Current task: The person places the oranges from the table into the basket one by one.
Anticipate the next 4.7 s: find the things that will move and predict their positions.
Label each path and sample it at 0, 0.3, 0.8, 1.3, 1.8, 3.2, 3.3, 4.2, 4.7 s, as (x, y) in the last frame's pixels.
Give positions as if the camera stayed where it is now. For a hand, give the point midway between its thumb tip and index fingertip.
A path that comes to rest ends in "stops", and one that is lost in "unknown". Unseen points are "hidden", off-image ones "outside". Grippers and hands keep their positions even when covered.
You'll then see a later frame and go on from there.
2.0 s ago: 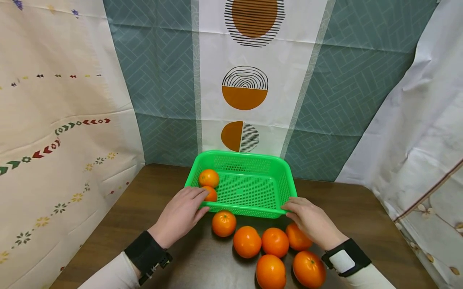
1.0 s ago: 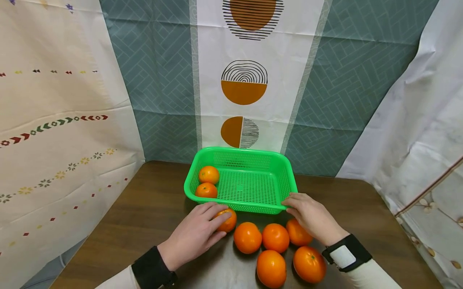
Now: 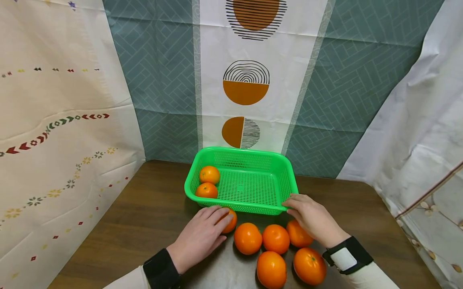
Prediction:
small orange: (226, 220) (225, 221) (224, 222) (222, 225) (222, 226) (224, 214) (224, 212) (224, 189) (227, 183)
left hand: (227, 229) (227, 228) (227, 228) (226, 231) (226, 232) (227, 221) (228, 219) (227, 196) (229, 188)

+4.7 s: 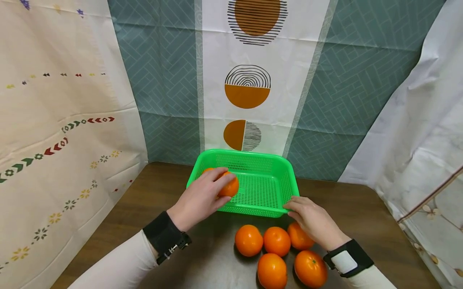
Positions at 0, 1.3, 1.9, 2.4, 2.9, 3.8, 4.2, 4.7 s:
small orange: (228, 185) (231, 178) (232, 179) (231, 185) (230, 190) (230, 193) stops
left hand: (230, 190) (235, 179) (236, 182) (236, 187) (235, 191) (236, 195) stops

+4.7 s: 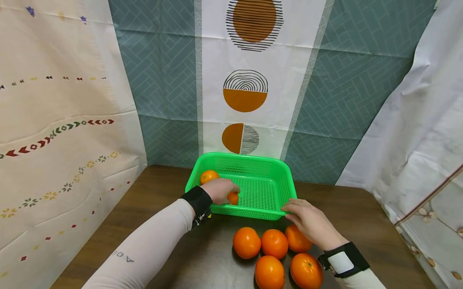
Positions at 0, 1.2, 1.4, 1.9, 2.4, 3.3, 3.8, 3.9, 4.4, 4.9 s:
left hand: (234, 199) (235, 193) (237, 197) (245, 215) (250, 236) (254, 247) stops

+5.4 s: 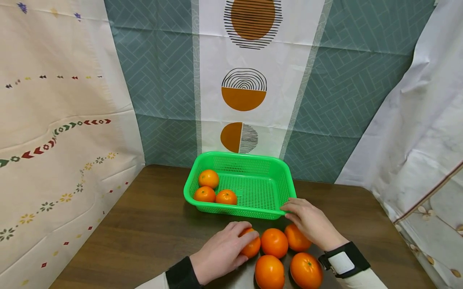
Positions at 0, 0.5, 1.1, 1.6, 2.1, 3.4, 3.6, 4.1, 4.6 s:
deep-colored orange: (247, 242) (247, 242) (246, 240) (247, 234) (247, 220) (232, 177) stops
left hand: (251, 248) (251, 249) (250, 246) (251, 242) (250, 228) (235, 180) (236, 177) stops

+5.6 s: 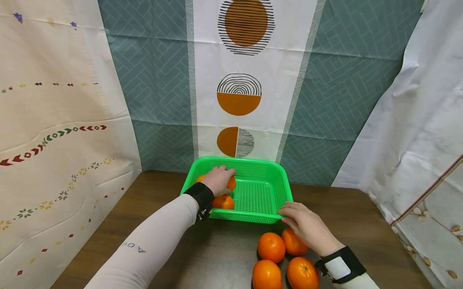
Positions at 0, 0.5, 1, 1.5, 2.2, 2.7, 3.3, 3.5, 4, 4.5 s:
left hand: (232, 183) (233, 184) (231, 185) (231, 184) (234, 182) (227, 188) (218, 198) (215, 202) (205, 207) (200, 210)

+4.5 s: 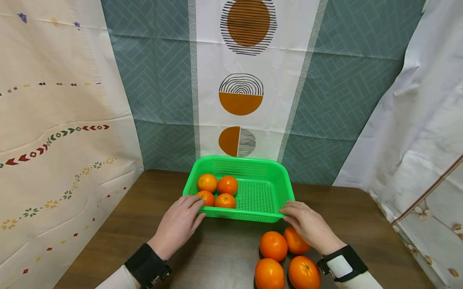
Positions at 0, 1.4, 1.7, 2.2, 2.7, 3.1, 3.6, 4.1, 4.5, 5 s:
right hand: (281, 217) (280, 217) (281, 216) (301, 227) (315, 237) (307, 249) (300, 272) (296, 280) (295, 279) (298, 284)

